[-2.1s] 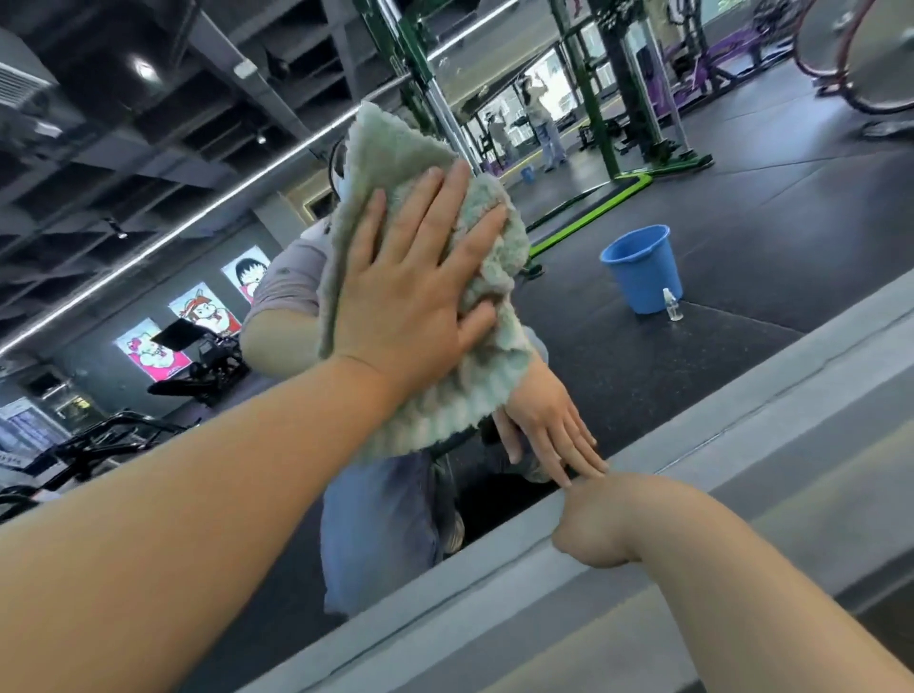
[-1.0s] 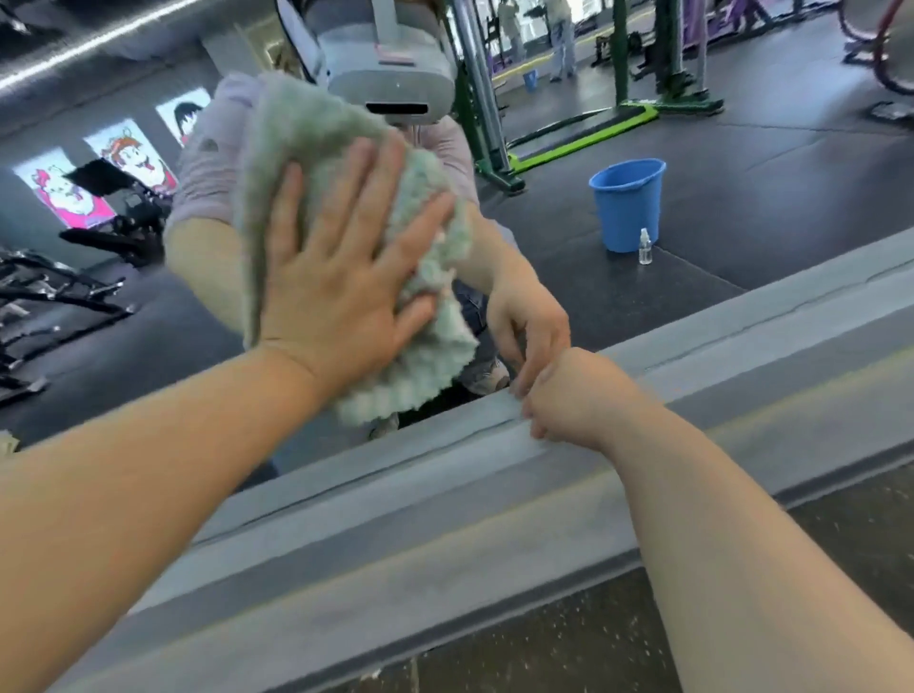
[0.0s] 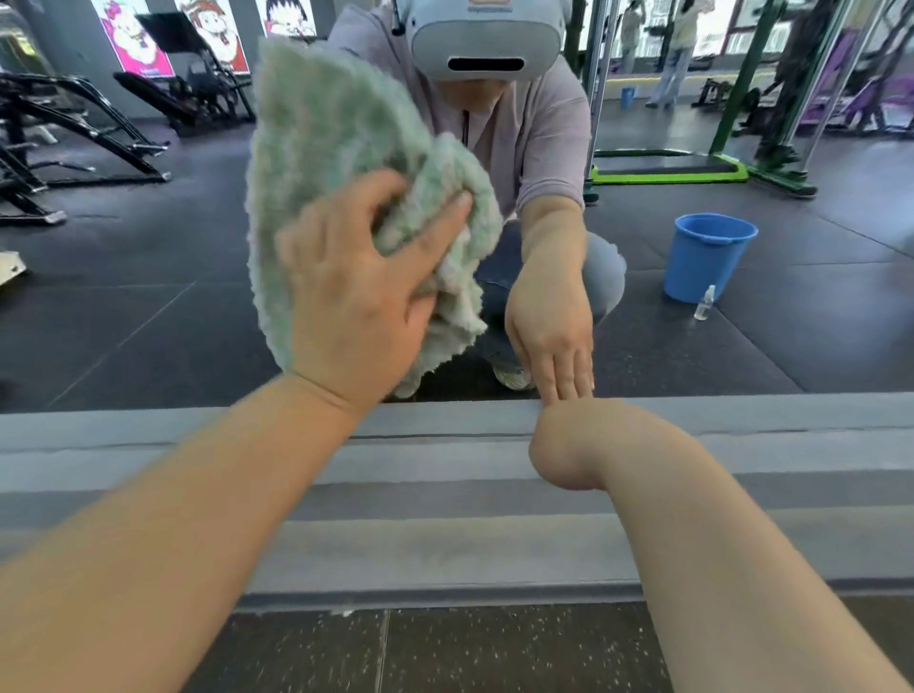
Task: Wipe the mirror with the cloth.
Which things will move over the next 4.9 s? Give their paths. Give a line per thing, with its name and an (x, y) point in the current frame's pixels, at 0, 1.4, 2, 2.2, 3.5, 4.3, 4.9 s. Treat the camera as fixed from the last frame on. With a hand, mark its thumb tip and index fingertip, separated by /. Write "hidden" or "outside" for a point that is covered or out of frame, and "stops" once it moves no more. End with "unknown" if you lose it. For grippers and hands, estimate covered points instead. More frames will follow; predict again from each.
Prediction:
green and white wavy-striped cloth: (364, 207) (365, 126) outside (276, 55) outside outside hidden
left hand: (440, 275)/(468, 226) (384, 205)/(406, 163) (223, 222)/(227, 175) (190, 205)/(192, 160) outside unknown
right hand: (556, 442)/(540, 438) (383, 186)/(390, 86) (363, 37)/outside outside outside outside unknown

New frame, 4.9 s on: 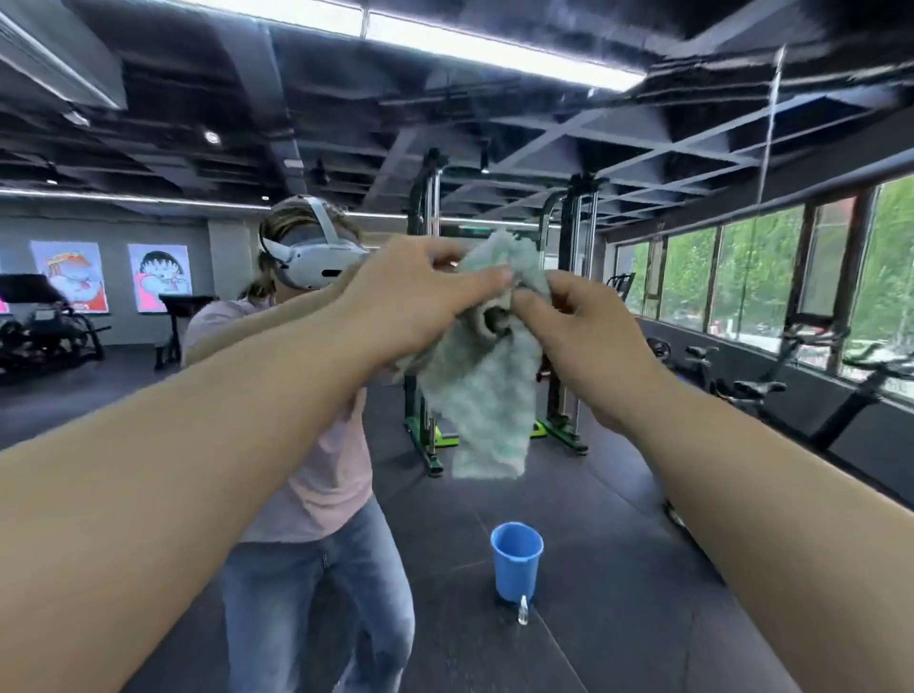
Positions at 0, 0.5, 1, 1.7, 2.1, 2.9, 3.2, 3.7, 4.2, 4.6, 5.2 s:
green and white wavy-striped cloth: (483, 350) (695, 160) (599, 139) (579, 130) (595, 84) (566, 27) outside outside outside outside (697, 28)
left hand: (526, 276)/(498, 255) (635, 6)/(649, 28) (617, 26)/(620, 7) outside outside outside outside outside outside outside outside
right hand: (510, 292)/(497, 300) (717, 95)/(704, 108) (638, 67)/(653, 17) outside outside outside outside outside outside outside outside

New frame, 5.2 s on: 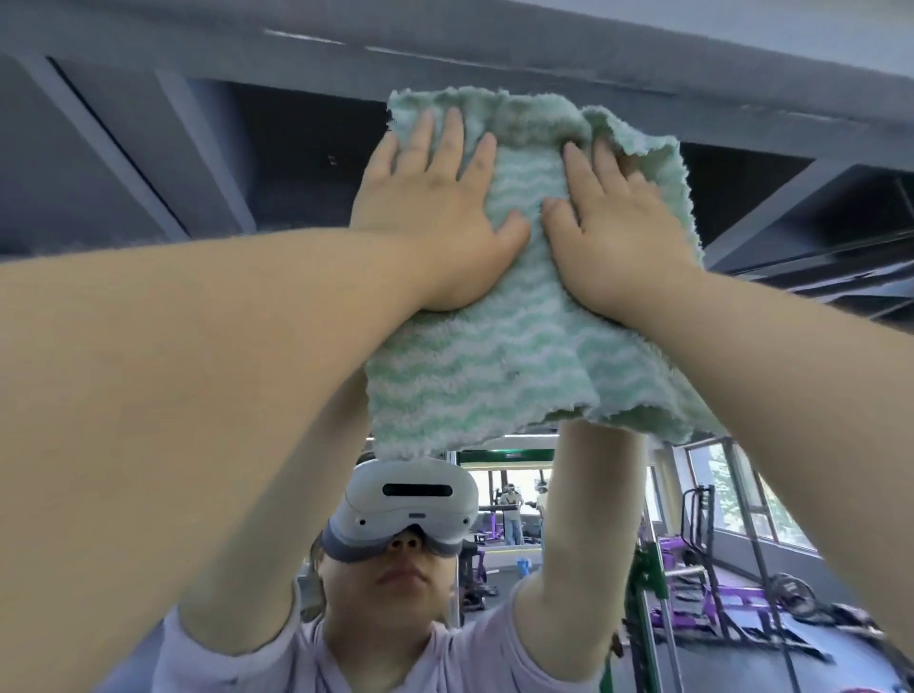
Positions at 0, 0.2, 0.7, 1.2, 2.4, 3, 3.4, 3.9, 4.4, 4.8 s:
green and white wavy-striped cloth: (531, 272) (361, 294) (143, 335) (599, 367) (608, 435) (210, 438) (66, 639) (304, 597) (516, 501) (579, 654)
left hand: (518, 202)/(485, 117) (332, 224)/(294, 120) (108, 256)/(83, 147) (602, 301)/(568, 207) (586, 367)/(549, 273) (153, 373)/(139, 273) (10, 592)/(52, 436) (268, 511)/(264, 373) (485, 461)/(439, 341) (553, 577)/(517, 463)
right hand: (549, 190)/(568, 133) (378, 217)/(405, 147) (167, 254)/(191, 164) (619, 319)/(634, 246) (616, 392)/(626, 305) (248, 360)/(278, 270) (122, 543)/(195, 410) (357, 504)/(395, 389) (553, 459)/(560, 355) (605, 583)/(592, 464)

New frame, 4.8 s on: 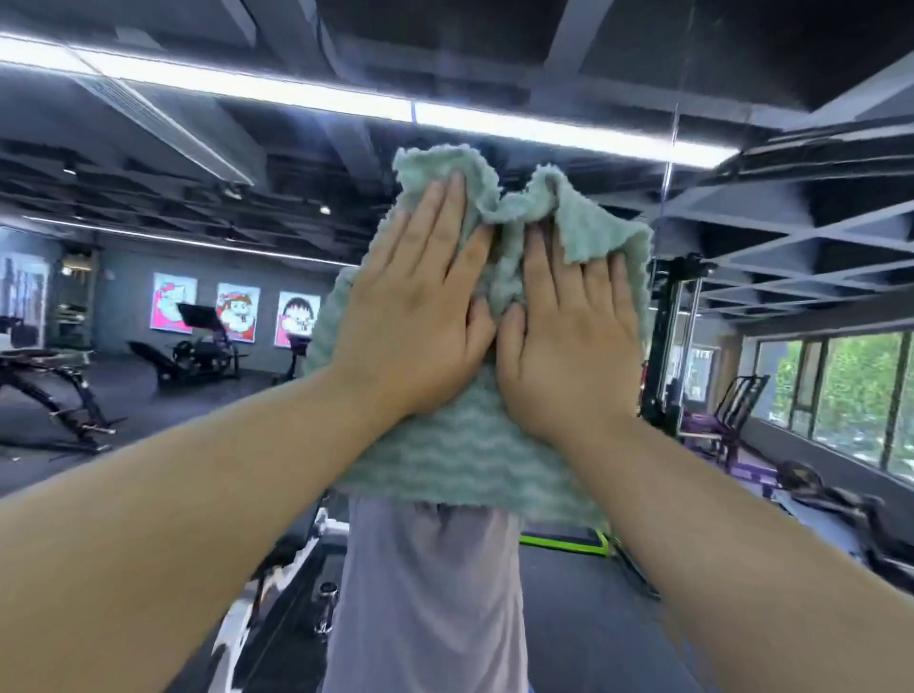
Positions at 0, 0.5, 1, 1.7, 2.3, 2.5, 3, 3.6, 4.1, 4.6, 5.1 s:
green and white wavy-striped cloth: (488, 343) (354, 280) (214, 206) (352, 276) (475, 385) (516, 310) (450, 392) (352, 436) (300, 486) (268, 508) (291, 672)
left hand: (478, 289)/(474, 213) (327, 205)/(323, 119) (174, 134)/(160, 36) (342, 196)/(323, 99) (475, 347)/(477, 266) (503, 282)/(501, 201) (421, 359)/(405, 276) (323, 408)/(314, 317) (280, 457)/(262, 380) (243, 462)/(210, 376) (274, 628)/(285, 563)
right hand: (515, 300)/(537, 226) (375, 225)/(404, 152) (226, 187)/(251, 110) (388, 211)/(415, 135) (508, 348)/(537, 274) (558, 307)/(589, 234) (492, 367)/(525, 288) (392, 409)/(428, 328) (329, 449)/(351, 368) (307, 460)/(329, 379) (326, 609)/(331, 535)

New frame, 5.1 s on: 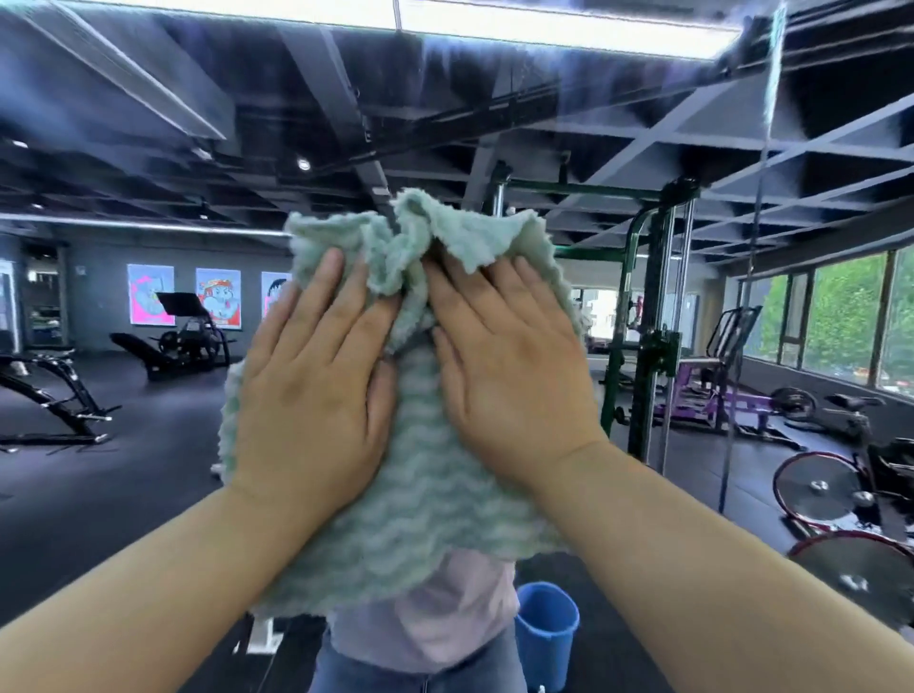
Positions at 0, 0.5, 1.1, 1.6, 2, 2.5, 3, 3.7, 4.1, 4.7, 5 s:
green and white wavy-striped cloth: (414, 407) (485, 356) (582, 353) (586, 534) (542, 581) (352, 644) (515, 657) outside outside outside outside
left hand: (391, 358)/(389, 299) (475, 318)/(455, 211) (589, 313)/(593, 212) (608, 516)/(625, 415) (535, 562)/(541, 459) (323, 626)/(272, 525) (490, 644)/(485, 558) outside/(589, 619) outside outside outside
right hand: (447, 333)/(441, 259) (513, 286)/(545, 177) (618, 309)/(686, 221) (634, 483)/(681, 409) (570, 531)/(594, 446) (364, 594)/(357, 506) (535, 615)/(566, 537) outside/(681, 631) outside outside outside

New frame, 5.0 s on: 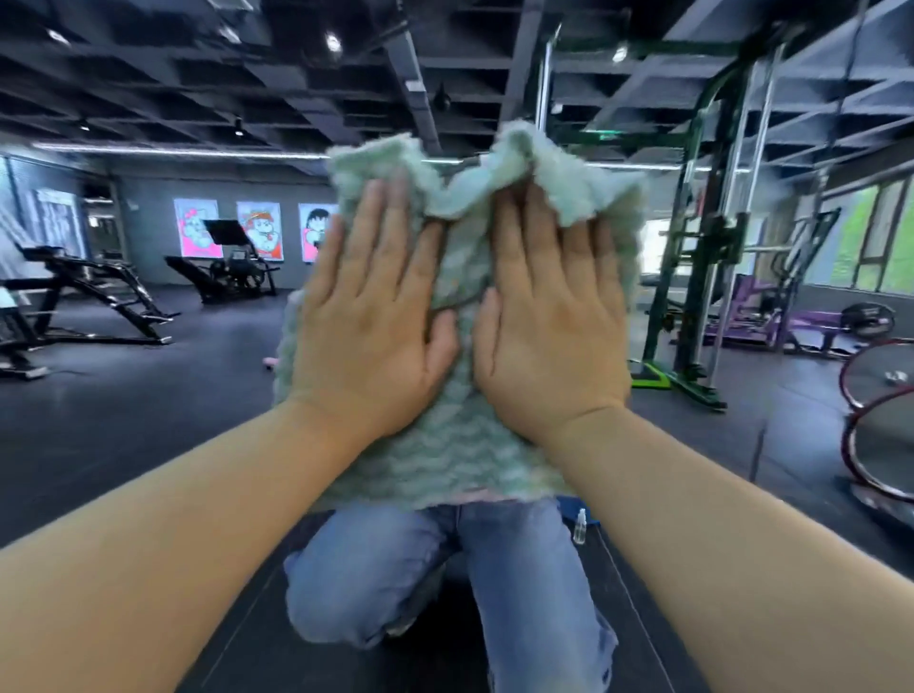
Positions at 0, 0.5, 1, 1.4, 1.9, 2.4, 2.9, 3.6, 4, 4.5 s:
green and white wavy-striped cloth: (464, 321) (570, 399) (417, 503) (524, 545) (480, 664) outside outside outside outside outside
left hand: (421, 312)/(386, 223) (561, 378)/(566, 288) (387, 488)/(373, 417) (516, 533)/(517, 464) (454, 659)/(457, 614) outside outside outside outside outside
right hand: (474, 299)/(495, 209) (617, 385)/(637, 318) (446, 483)/(448, 415) (568, 557)/(576, 500) (514, 657)/(505, 605) outside outside outside outside outside

